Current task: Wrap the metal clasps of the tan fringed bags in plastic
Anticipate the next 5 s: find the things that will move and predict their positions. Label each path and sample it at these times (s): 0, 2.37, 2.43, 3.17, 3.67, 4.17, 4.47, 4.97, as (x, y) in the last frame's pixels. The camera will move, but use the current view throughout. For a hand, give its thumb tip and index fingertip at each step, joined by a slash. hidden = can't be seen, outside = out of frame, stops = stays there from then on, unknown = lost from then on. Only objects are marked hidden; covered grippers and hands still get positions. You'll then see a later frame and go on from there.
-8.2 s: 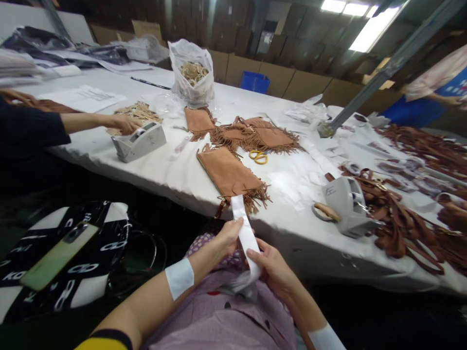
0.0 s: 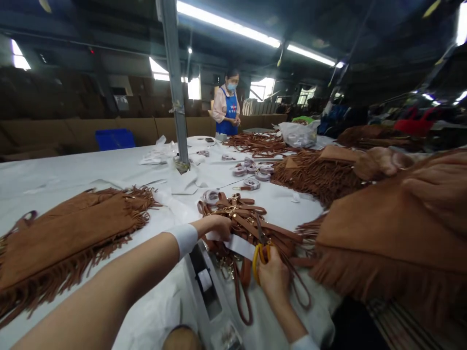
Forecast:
bundle of white plastic strips: hidden (172, 188) (173, 192) (58, 214) hidden hidden hidden outside
left hand: (235, 237)/(233, 234) (171, 210)/(176, 202) (170, 210)/(175, 203) (57, 206)/(69, 204) unknown

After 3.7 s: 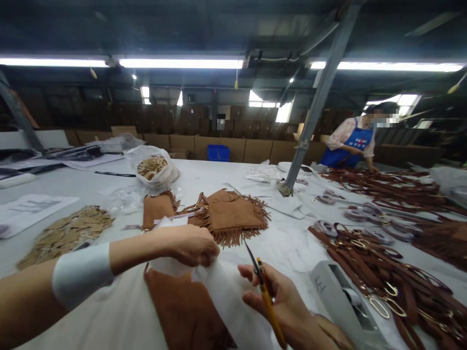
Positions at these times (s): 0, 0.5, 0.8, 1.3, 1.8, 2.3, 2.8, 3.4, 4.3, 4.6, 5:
yellow-handled scissors: (263, 289) (223, 293) (224, 295) (210, 310) (239, 305) (265, 301) outside outside (285, 297) stops
bundle of white plastic strips: (215, 277) (191, 285) (189, 280) (196, 274) (192, 280) (206, 264) (190, 244) stops
long white plastic strip: hidden hidden hidden hidden hidden (237, 283) (280, 327) outside outside outside outside
left hand: (204, 260)/(205, 265) (180, 270)/(184, 274) (182, 264)/(184, 266) (189, 257)/(191, 259) (184, 267)/(185, 268) (186, 249)/(194, 247) (264, 328)/(283, 299) outside outside outside outside
right hand: (244, 291)/(247, 279) (209, 302)/(217, 296) (212, 300)/(221, 297) (218, 293)/(210, 291) unknown

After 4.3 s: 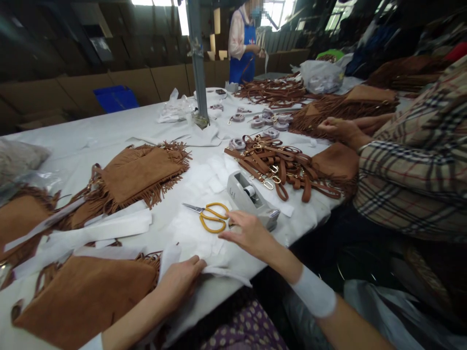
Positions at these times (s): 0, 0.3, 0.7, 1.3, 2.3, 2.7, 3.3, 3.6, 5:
long white plastic strip: (217, 272) (217, 271) (220, 270) (215, 267) (226, 270) (224, 273) (223, 273) (226, 270) (220, 329)
left hand: (195, 273)/(203, 272) (200, 273)/(204, 272) (214, 259)/(207, 272) (214, 258)/(207, 270) (217, 274)/(218, 275) (216, 275)/(217, 275) (217, 277)/(217, 278) (217, 282)/(219, 280) (208, 283)/(216, 279)
right hand: (217, 240)/(222, 223) (235, 280)/(232, 272) (240, 273)/(232, 275) (234, 279)/(226, 285) (234, 269)/(235, 246) (228, 272)/(227, 262) (229, 267)/(230, 275) (230, 265)/(230, 263) unknown

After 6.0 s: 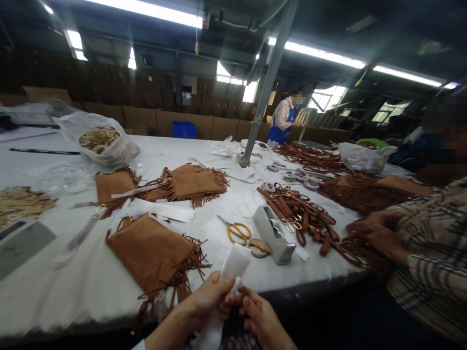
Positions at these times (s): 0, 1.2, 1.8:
yellow-handled scissors: (236, 231) hidden outside
long white plastic strip: (229, 277) (197, 263) (247, 311)
left hand: (236, 272)/(236, 286) (204, 242)/(206, 252) (262, 292)/(258, 302)

